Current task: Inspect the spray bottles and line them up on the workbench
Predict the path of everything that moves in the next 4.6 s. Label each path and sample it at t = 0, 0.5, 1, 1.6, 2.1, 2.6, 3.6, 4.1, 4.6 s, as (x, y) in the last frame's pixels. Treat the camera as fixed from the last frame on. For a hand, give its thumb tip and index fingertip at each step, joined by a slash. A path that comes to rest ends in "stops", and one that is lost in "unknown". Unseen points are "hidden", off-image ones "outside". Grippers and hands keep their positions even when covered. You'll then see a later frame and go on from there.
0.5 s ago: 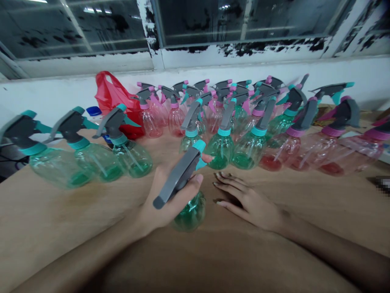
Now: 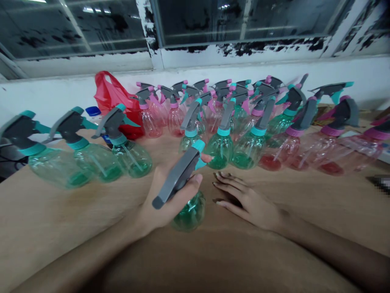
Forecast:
green spray bottle with grey and teal trigger: (185, 194) (183, 197) (185, 194) (185, 194) (185, 194) (185, 195) (185, 199) (178, 200) (154, 179)
left hand: (200, 174)/(208, 158) (201, 177)/(202, 178) (201, 173)/(208, 160) stops
right hand: (221, 204)/(213, 185) (221, 204)/(213, 185) (221, 205)/(213, 185) (221, 204)/(213, 185) (222, 204)/(213, 185) (221, 204)/(214, 185) (215, 219)/(208, 186) (169, 230)/(180, 184) (153, 195)/(160, 176)

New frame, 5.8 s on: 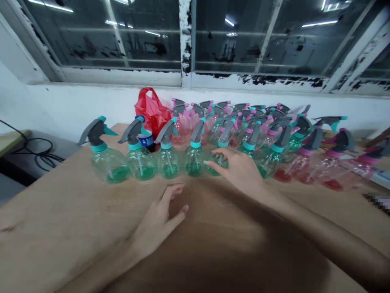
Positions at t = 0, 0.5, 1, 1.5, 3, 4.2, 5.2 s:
green spray bottle with grey and teal trigger: (220, 151) (220, 151) (222, 154) (243, 184) (248, 187) stops
left hand: (184, 206)/(184, 189) (203, 203)/(203, 189) (204, 200)/(202, 191) (255, 188)/(239, 158) (255, 181)/(263, 166) (249, 182)/(254, 181) (251, 179)/(258, 182)
right hand: (208, 161)/(213, 152) (218, 154)/(226, 145) (217, 158)/(227, 150) (238, 191)/(244, 181) (256, 209)/(247, 188) stops

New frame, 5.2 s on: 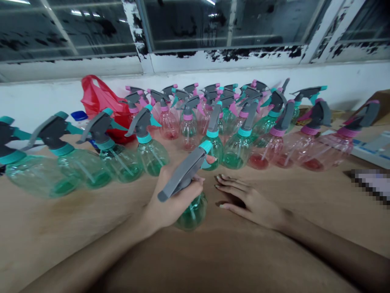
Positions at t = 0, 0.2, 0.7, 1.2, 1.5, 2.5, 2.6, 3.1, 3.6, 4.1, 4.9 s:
left hand: (200, 180)/(208, 183) (199, 180)/(206, 185) (199, 180)/(208, 185) (198, 183)/(205, 186) (199, 182)/(211, 176) (202, 179)/(213, 185) (202, 179)/(213, 185) (203, 181)/(212, 185) (202, 181)/(208, 180) (199, 175)/(204, 174) (199, 176)/(199, 181)

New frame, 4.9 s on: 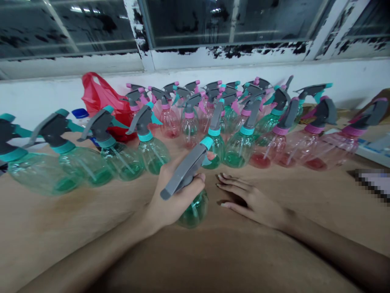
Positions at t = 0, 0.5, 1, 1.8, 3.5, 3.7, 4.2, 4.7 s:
left hand: (201, 174)/(200, 180) (202, 177)/(207, 182) (198, 180)/(204, 182) (203, 178)/(213, 183) unknown

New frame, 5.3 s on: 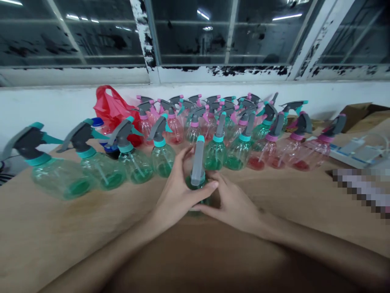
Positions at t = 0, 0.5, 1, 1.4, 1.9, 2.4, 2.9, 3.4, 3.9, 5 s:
green spray bottle with grey and teal trigger: (197, 183) (190, 158) (189, 150) (191, 144) stops
green spray bottle with grey and teal trigger: (216, 147) (216, 147) (216, 147) (216, 147) (216, 146) (221, 165) (210, 198) (199, 192) (201, 184) (201, 183)
left hand: (213, 182)/(194, 149) (177, 204)/(178, 188) (186, 199)/(189, 186) (192, 183)/(195, 173) (202, 169)/(203, 162) (219, 169)/(211, 156) (226, 181)/(229, 165) (207, 178)/(219, 162) (210, 170)/(216, 169) (212, 169)/(215, 170)
right hand: (195, 206)/(199, 177) (183, 169)/(195, 151) (184, 159)/(197, 142) (213, 157)/(217, 147) (209, 148)/(223, 132) (216, 171)/(225, 161) (198, 250)/(210, 185) (228, 213)/(219, 179) (227, 222)/(216, 183) (226, 207)/(217, 184)

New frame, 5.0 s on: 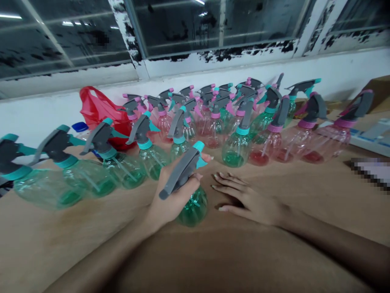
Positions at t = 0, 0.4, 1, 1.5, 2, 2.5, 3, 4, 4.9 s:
left hand: (199, 173)/(204, 175) (199, 173)/(204, 174) (199, 174)/(209, 160) (198, 173)/(207, 166) (200, 174)/(202, 173) (199, 174)/(206, 170) (199, 173)/(208, 163) (197, 175)/(204, 179) (195, 176)/(199, 179)

